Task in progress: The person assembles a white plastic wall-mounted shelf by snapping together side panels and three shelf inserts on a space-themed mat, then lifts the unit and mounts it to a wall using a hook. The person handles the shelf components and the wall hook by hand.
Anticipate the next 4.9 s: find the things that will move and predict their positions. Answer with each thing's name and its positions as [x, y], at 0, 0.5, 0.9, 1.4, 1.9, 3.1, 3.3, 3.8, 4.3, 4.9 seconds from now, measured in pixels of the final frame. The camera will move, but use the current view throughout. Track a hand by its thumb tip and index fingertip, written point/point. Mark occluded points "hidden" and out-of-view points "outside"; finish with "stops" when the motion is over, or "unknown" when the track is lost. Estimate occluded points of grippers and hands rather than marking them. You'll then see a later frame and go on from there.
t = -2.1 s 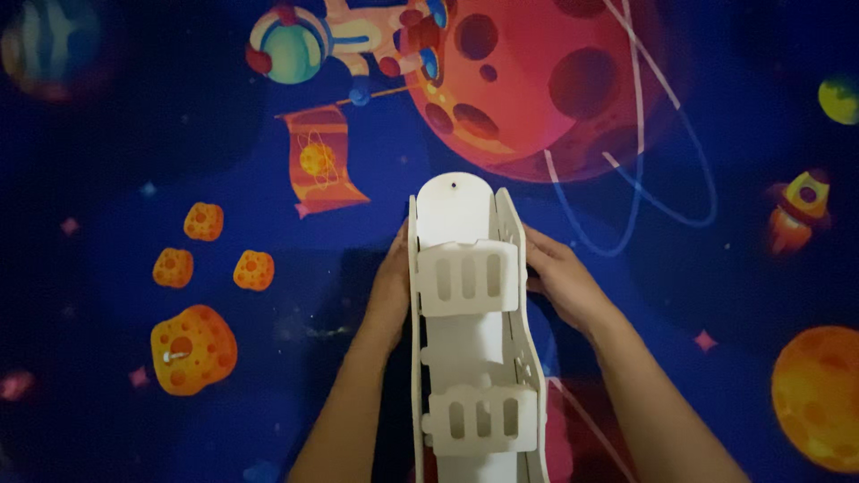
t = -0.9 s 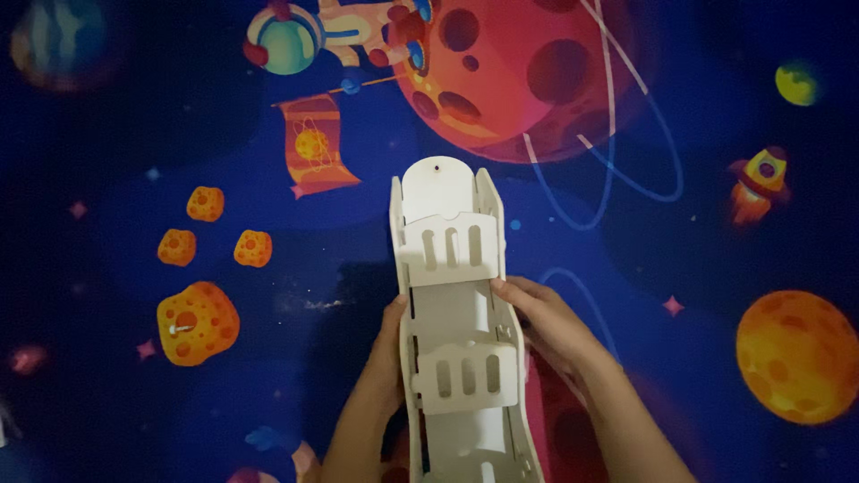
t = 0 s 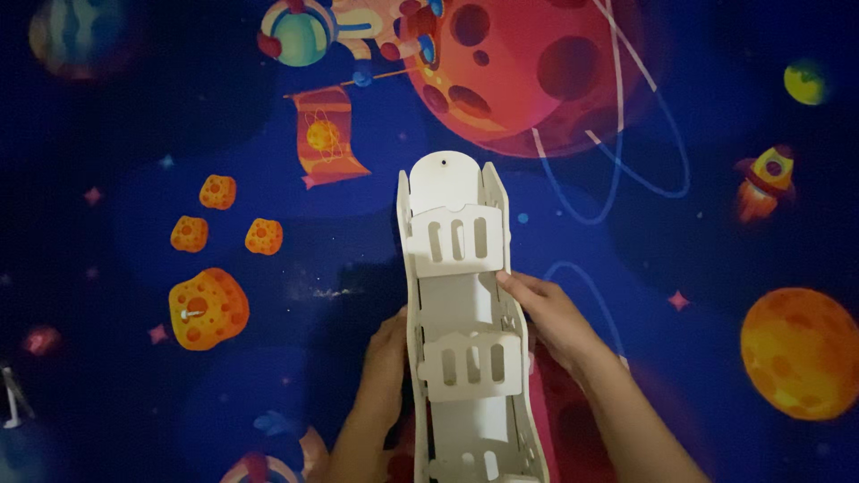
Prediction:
left hand: [402, 317]/[424, 318] [403, 382]/[419, 360] [427, 386]/[411, 347] [425, 382]/[411, 350] [426, 384]/[410, 352] [429, 386]/[415, 348] [421, 379]/[403, 347] [429, 384]/[415, 344] [415, 400]/[417, 367] [416, 396]/[428, 371]
right hand: [503, 276]/[496, 280] [531, 312]/[507, 311] [489, 383]/[487, 333] [454, 402]/[444, 331] [455, 410]/[445, 336] [454, 406]/[441, 326] [462, 418]/[459, 321] [464, 406]/[461, 320] [474, 409]/[490, 320] [514, 372]/[506, 355]

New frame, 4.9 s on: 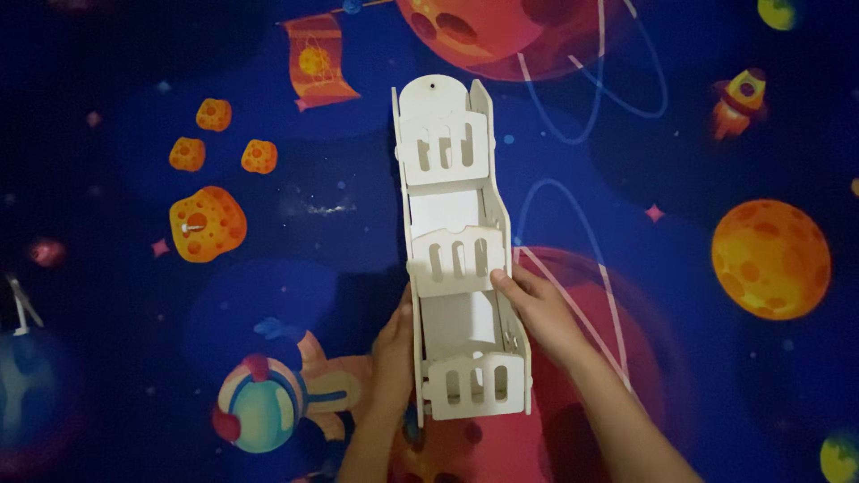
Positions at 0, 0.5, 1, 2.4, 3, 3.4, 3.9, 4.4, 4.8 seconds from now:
left hand: [407, 304]/[418, 289] [385, 284]/[387, 265] [401, 175]/[390, 140] [426, 405]/[404, 371] [434, 409]/[413, 375] [448, 422]/[395, 382] [442, 416]/[412, 387] [426, 396]/[383, 358] [448, 372]/[412, 332]
right hand: [498, 274]/[491, 269] [512, 257]/[541, 218] [445, 187]/[430, 101] [463, 436]/[454, 349] [464, 414]/[453, 345] [466, 434]/[479, 356] [504, 396]/[508, 359] [523, 381]/[544, 328] [513, 363]/[523, 314]

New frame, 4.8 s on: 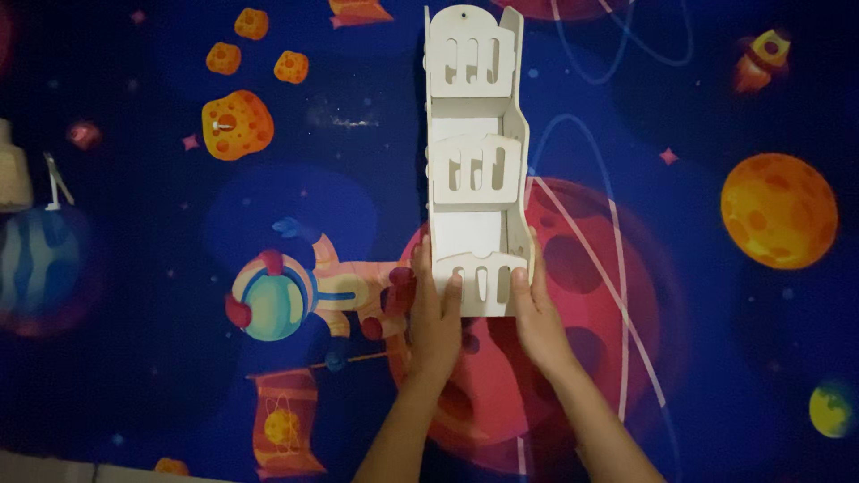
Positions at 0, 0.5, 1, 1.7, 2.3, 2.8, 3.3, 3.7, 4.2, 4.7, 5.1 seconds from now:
left hand: [456, 276]/[425, 239] [341, 242]/[340, 216] [416, 241]/[411, 213] [349, 156]/[334, 130] [421, 132]/[430, 114] [412, 133]/[397, 115] [338, 40]/[320, 14] outside [419, 23]/[424, 19] [415, 43]/[426, 37] [413, 96]/[420, 94]
right hand: [519, 270]/[533, 233] [657, 230]/[640, 191] [532, 228]/[533, 193] [643, 130]/[638, 115] [523, 120]/[519, 102] [537, 110]/[536, 96] [650, 0]/outside outside [496, 17]/outside [524, 38]/[508, 42] [515, 77]/[505, 83]

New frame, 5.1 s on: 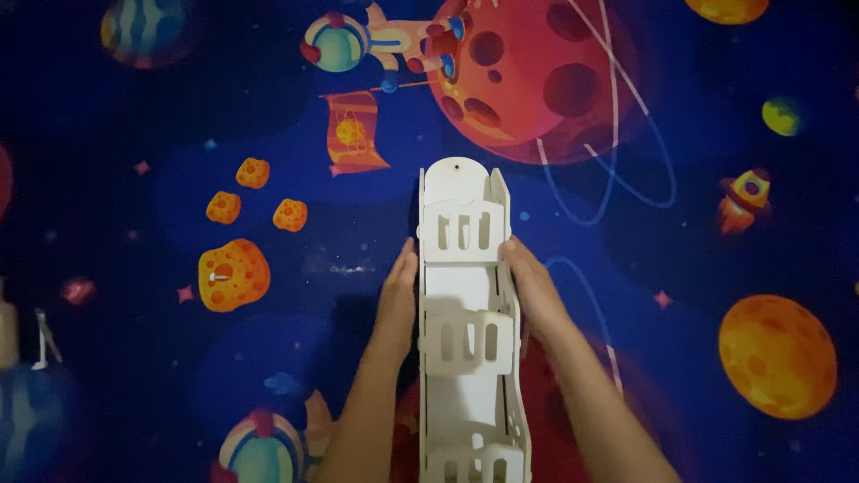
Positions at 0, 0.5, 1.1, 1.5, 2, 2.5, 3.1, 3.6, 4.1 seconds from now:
small white wall hook: [219, 276] [219, 276] [219, 276] [228, 275] [233, 298] [343, 228] [469, 148] [458, 167] [457, 165]
left hand: [410, 254]/[416, 240] [367, 307]/[376, 295] [209, 362]/[226, 343] [216, 332]/[227, 314] [237, 313]/[254, 297] [333, 197]/[361, 187] [414, 169]/[419, 175] [439, 176]/[442, 180] [438, 179]/[440, 179]
right hand: [509, 242]/[500, 234] [555, 292]/[538, 284] [343, 287]/[340, 271] [219, 279]/[237, 262] [234, 298]/[235, 286] [363, 183]/[363, 175] [475, 148]/[470, 147] [464, 168]/[461, 169] [463, 163]/[459, 164]

